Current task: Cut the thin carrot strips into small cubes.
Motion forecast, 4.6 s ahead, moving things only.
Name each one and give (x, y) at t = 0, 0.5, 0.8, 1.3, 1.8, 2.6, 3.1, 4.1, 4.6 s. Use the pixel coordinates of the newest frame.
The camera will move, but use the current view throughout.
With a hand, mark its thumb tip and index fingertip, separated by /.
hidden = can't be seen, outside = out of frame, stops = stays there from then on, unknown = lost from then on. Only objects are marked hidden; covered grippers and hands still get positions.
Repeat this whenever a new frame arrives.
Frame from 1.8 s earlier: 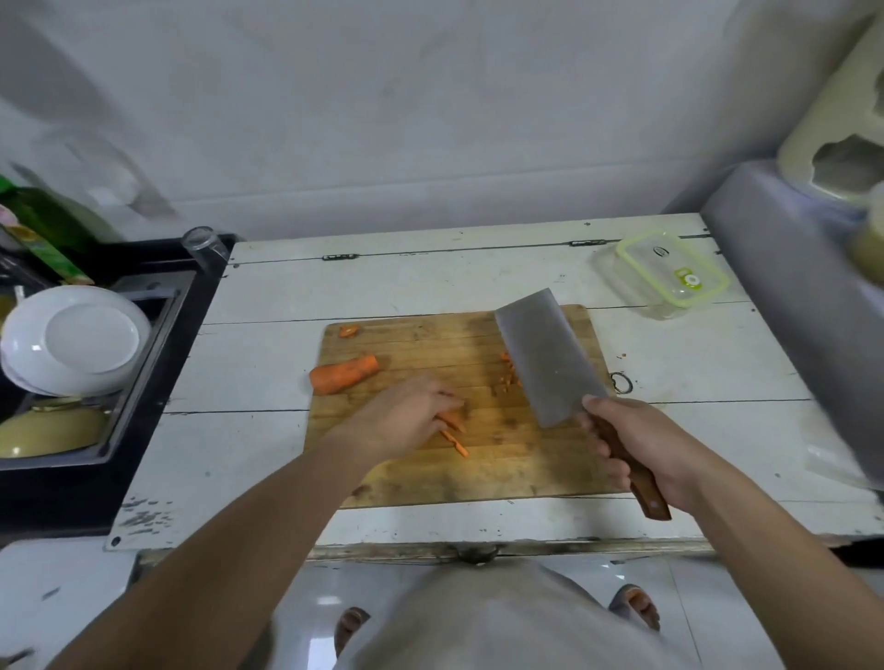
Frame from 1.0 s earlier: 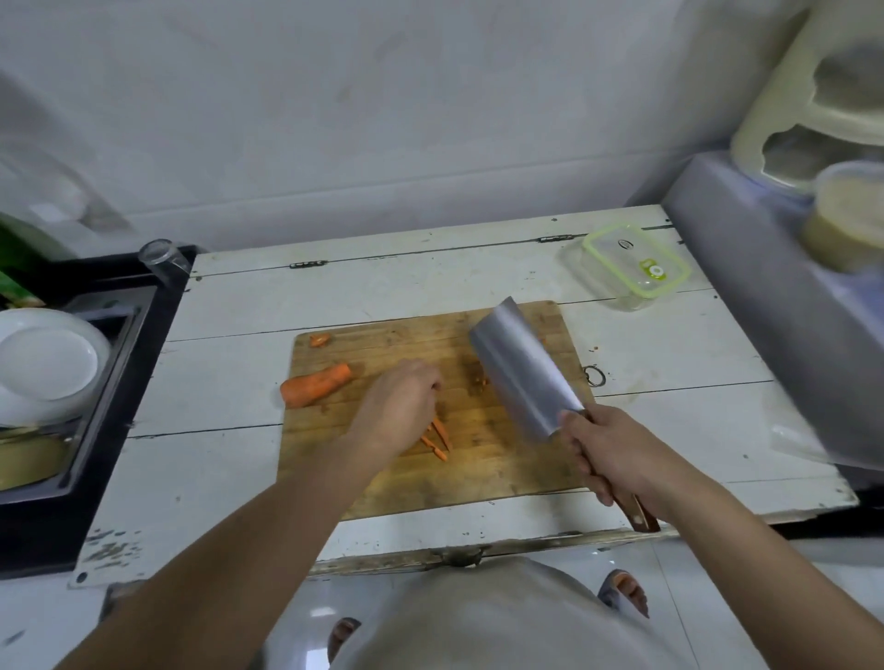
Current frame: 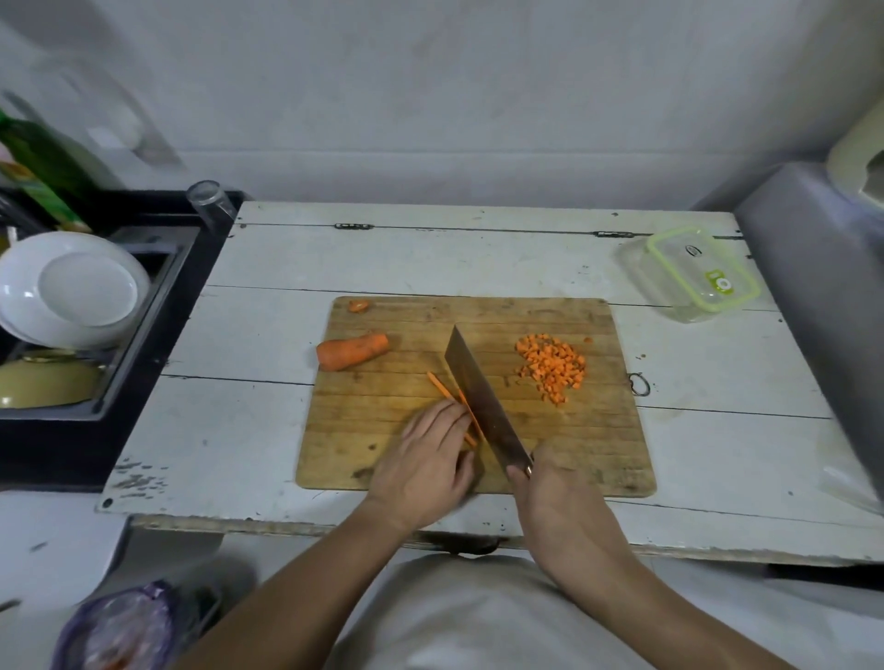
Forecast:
steel cleaver with wooden handle: (486, 401) (486, 406) (482, 404) (476, 399) (502, 381) (576, 376) (595, 368) (557, 393) (522, 397)
left hand: (468, 451)/(466, 415) (469, 451)/(466, 417) (470, 453)/(468, 421) (471, 453)/(468, 422) (465, 444)/(471, 412) (469, 377)/(480, 385) (467, 380)/(494, 373) (496, 400)/(491, 379) (493, 398)/(492, 399)
right hand: (512, 461)/(528, 478) (509, 465)/(524, 481) (507, 467)/(522, 482) (504, 465)/(516, 471) (531, 429)/(537, 448) (604, 418)/(600, 446) (623, 414)/(619, 443) (580, 444)/(583, 469) (555, 450)/(567, 469)

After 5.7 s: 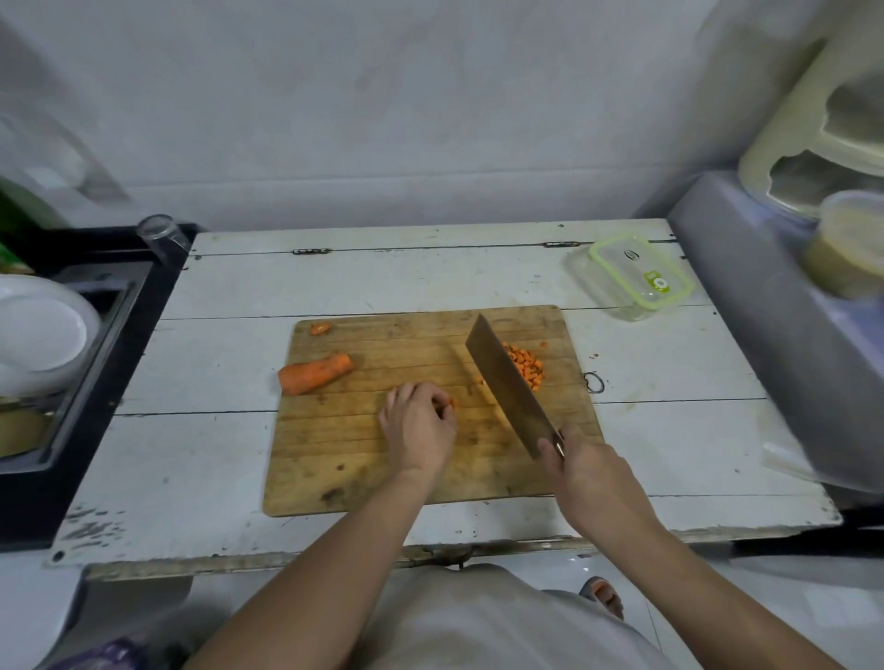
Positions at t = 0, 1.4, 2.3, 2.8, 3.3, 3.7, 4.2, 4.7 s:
steel cleaver with wooden handle: (512, 388) (496, 362) (502, 382) (480, 397) (476, 389) (468, 392) (467, 393) (505, 370)
left hand: (447, 401)/(448, 398) (345, 355)/(326, 329) (451, 434)/(454, 418) (466, 442)/(455, 413) (465, 441)/(457, 412) (464, 441)/(457, 412) (407, 419)/(418, 410) (456, 418)/(458, 409)
right hand: (544, 434)/(554, 450) (521, 404)/(526, 421) (539, 424)/(552, 443) (517, 441)/(532, 456) (511, 434)/(526, 445) (502, 439)/(517, 454) (499, 436)/(512, 450) (538, 411)/(549, 427)

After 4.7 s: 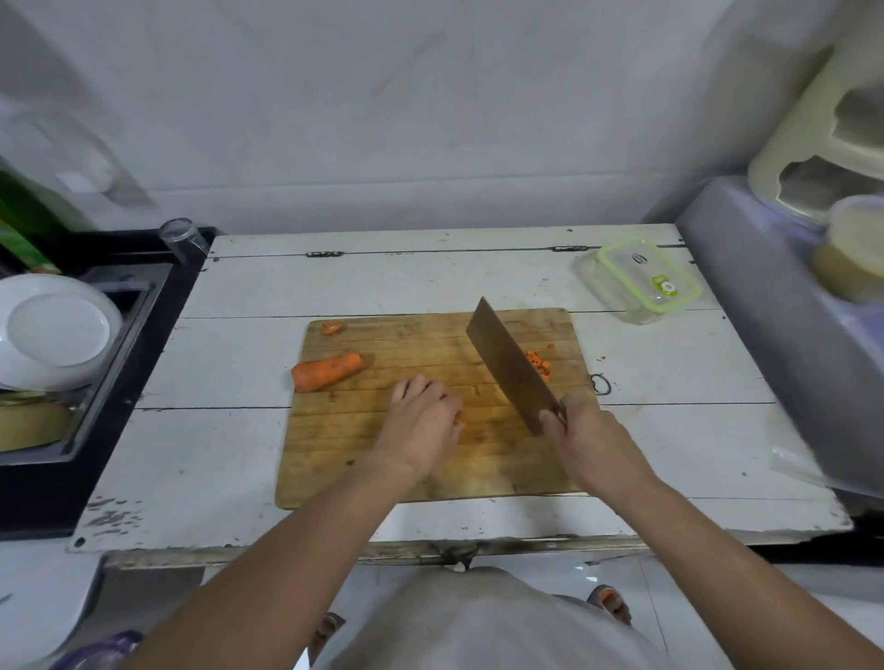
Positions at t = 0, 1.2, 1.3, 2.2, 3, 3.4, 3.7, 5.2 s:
steel cleaver with wooden handle: (512, 369) (489, 387) (490, 387) (482, 394) (485, 380) (516, 371) (519, 365) (512, 381)
bunch of thin carrot strips: (410, 387) (410, 387) (410, 387) (410, 387) (417, 414) (425, 421) (439, 423) (447, 409)
left hand: (464, 416)/(466, 408) (479, 454)/(465, 412) (482, 456)/(469, 413) (483, 454)/(468, 415) (438, 443)/(441, 417) (390, 413)/(417, 387) (430, 438)/(457, 396) (450, 429)/(438, 390)
right hand: (544, 409)/(555, 426) (524, 427)/(536, 437) (525, 426)/(538, 439) (525, 432)/(539, 442) (523, 424)/(537, 437) (551, 412)/(562, 432) (551, 411)/(564, 427) (547, 424)/(560, 444)

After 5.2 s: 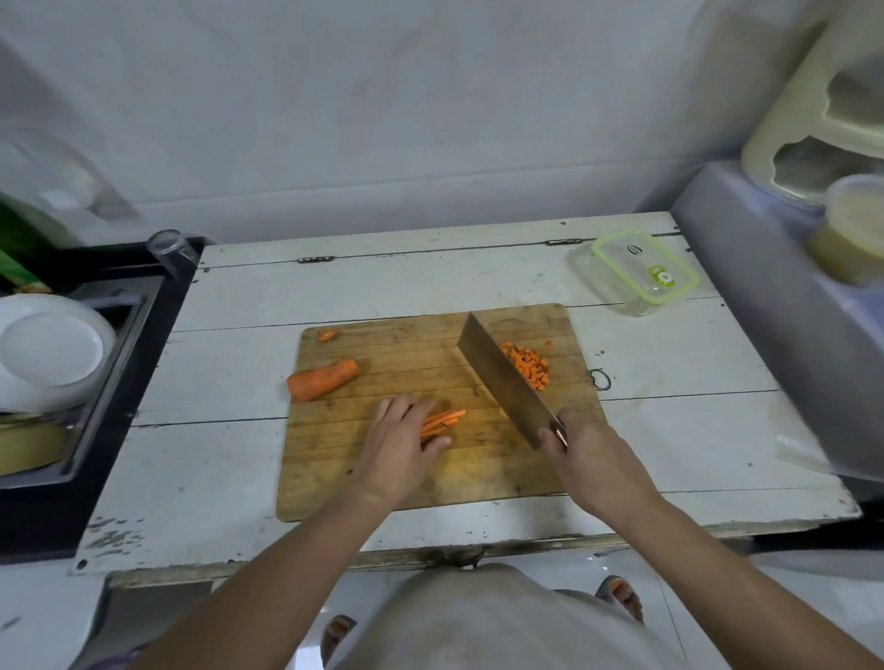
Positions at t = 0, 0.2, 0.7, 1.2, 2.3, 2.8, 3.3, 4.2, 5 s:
steel cleaver with wooden handle: (508, 383) (491, 390) (483, 385) (489, 382) (482, 402) (471, 396) (471, 383) (458, 403) (459, 403)
bunch of thin carrot strips: (438, 423) (452, 420) (447, 422) (452, 418) (464, 416) (461, 414) (460, 413) (452, 417) (451, 418)
left hand: (448, 433)/(435, 394) (456, 422)/(452, 405) (443, 435)/(438, 411) (445, 433)/(450, 407) (450, 434)/(457, 419) (449, 438)/(456, 417) (446, 443)/(453, 412) (441, 451)/(448, 425) (422, 459)/(445, 428)
right hand: (546, 425)/(560, 445) (528, 429)/(541, 443) (514, 423)/(528, 435) (526, 424)/(537, 436) (514, 448)/(528, 467) (505, 444)/(523, 460) (504, 430)/(519, 441) (492, 444)/(508, 458) (495, 452)/(509, 464)

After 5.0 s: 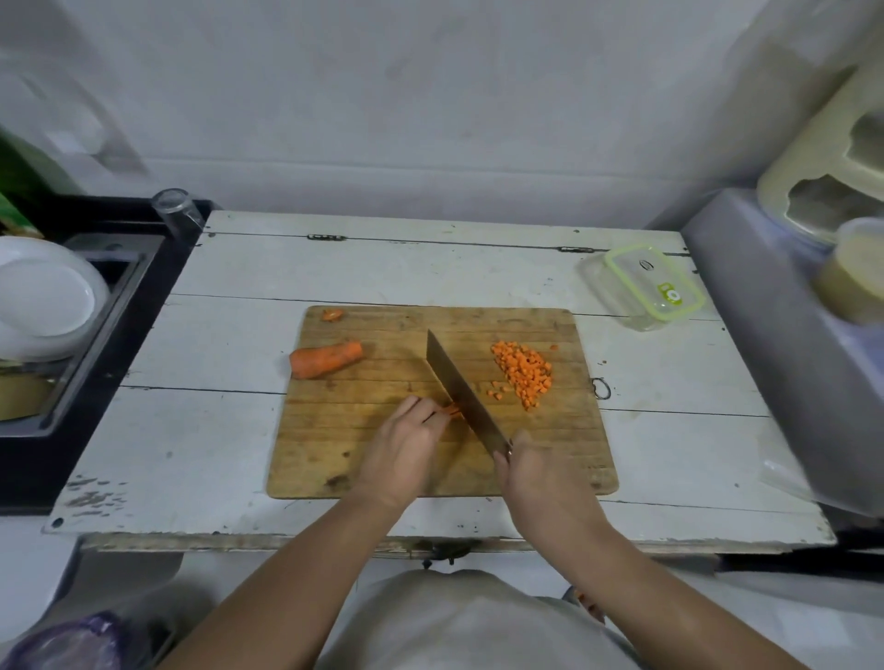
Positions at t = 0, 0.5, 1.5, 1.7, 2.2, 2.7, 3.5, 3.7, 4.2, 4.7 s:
steel cleaver with wooden handle: (467, 397) (478, 389) (456, 393) (454, 372) (444, 379) (460, 400) (456, 404) (449, 402) (454, 399) (442, 398)
left hand: (420, 449)/(446, 421) (436, 437)/(457, 418) (437, 437)/(447, 418) (438, 444)/(448, 418) (435, 446)/(444, 419) (435, 439)/(440, 417) (433, 441)/(436, 419) (433, 443)/(439, 420) (421, 435)/(424, 435) (429, 443)/(433, 426)
right hand: (498, 449)/(512, 462) (510, 441)/(526, 454) (489, 441)/(503, 452) (482, 416)/(496, 424) (476, 426)/(491, 440) (492, 449)/(508, 463) (484, 455)/(502, 468) (480, 454)/(498, 466) (484, 449)/(500, 461) (473, 450)/(492, 462)

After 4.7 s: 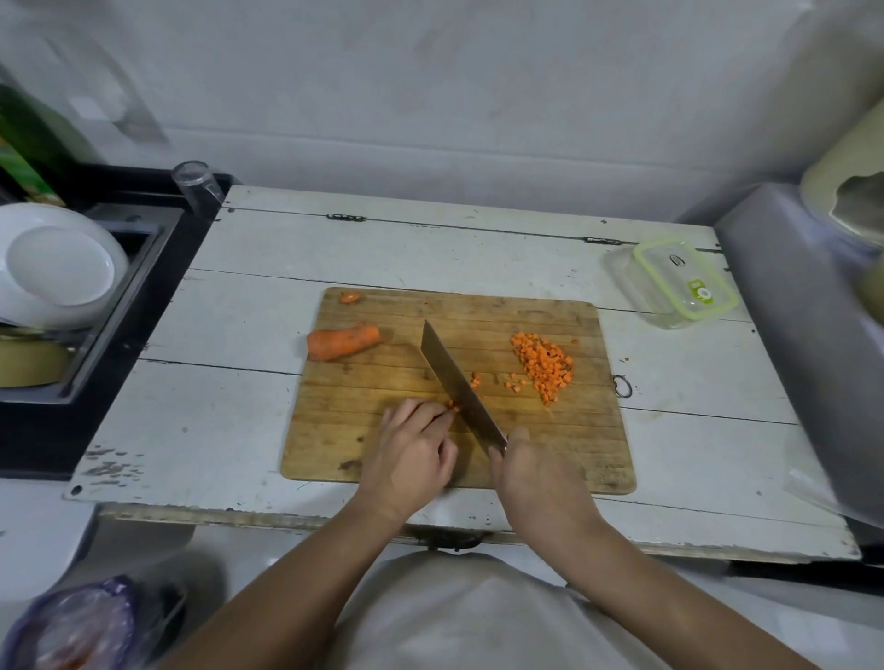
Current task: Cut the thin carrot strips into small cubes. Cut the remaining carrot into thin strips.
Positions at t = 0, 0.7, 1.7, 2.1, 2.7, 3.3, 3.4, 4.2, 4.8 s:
steel cleaver with wooden handle: (461, 388) (471, 396) (477, 387) (504, 384) (525, 405) (544, 413) (551, 414) (521, 345) (525, 343)
large carrot piece: (343, 341) (343, 341) (343, 341) (343, 341) (343, 341) (343, 341) (343, 341) (354, 345) (423, 401)
left hand: (445, 432)/(449, 415) (430, 433)/(439, 411) (437, 434)/(447, 402) (407, 438)/(421, 413) (470, 390)/(489, 385) (491, 357)/(529, 368) (502, 378)/(536, 392) (361, 360)/(346, 342) (436, 392)/(421, 394)
right hand: (491, 443)/(509, 456) (503, 448)/(517, 464) (505, 442)/(518, 455) (527, 429)/(538, 446) (635, 485)/(611, 459) (646, 491)/(621, 465) (644, 490)/(618, 462) (558, 411)/(562, 417) (546, 393)/(542, 404)

